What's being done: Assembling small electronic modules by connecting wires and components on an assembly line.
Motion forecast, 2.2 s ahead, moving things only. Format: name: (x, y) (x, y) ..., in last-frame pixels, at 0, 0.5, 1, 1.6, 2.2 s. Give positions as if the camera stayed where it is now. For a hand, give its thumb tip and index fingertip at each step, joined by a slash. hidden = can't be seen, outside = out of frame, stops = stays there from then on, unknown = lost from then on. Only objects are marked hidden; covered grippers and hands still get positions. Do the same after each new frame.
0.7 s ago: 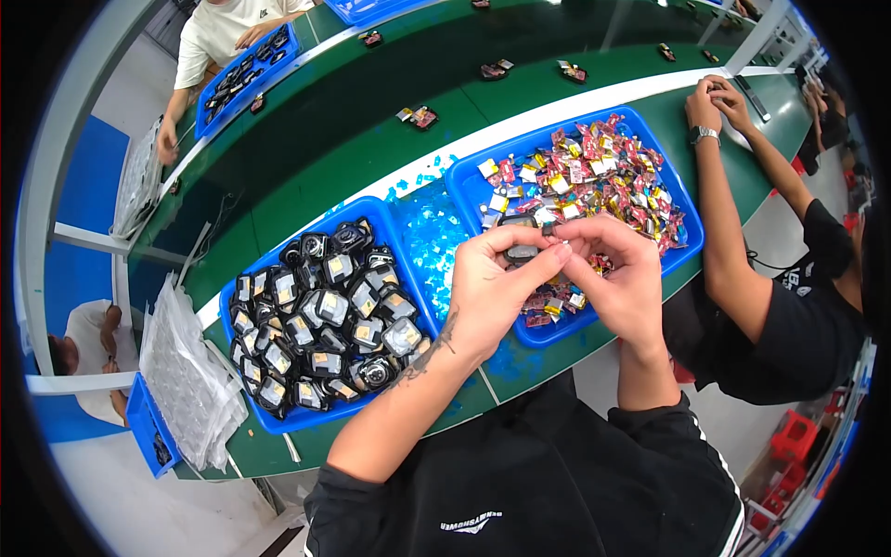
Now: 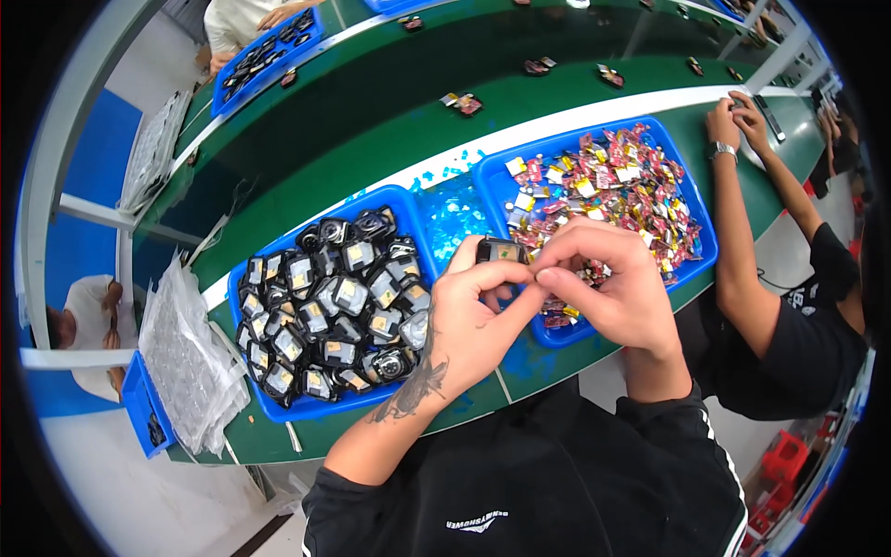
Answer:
small black electronic module with wired parts: (501, 252) (459, 286) (426, 288) (417, 293) (419, 295)
left hand: (536, 288)/(532, 275) (492, 323)/(487, 305) (469, 321)/(463, 308) (419, 316)/(405, 258) (427, 326)/(417, 270)
right hand: (544, 282)/(544, 266) (511, 303)/(514, 303) (492, 268)/(483, 245) (444, 306)/(430, 292) (431, 311)/(426, 307)

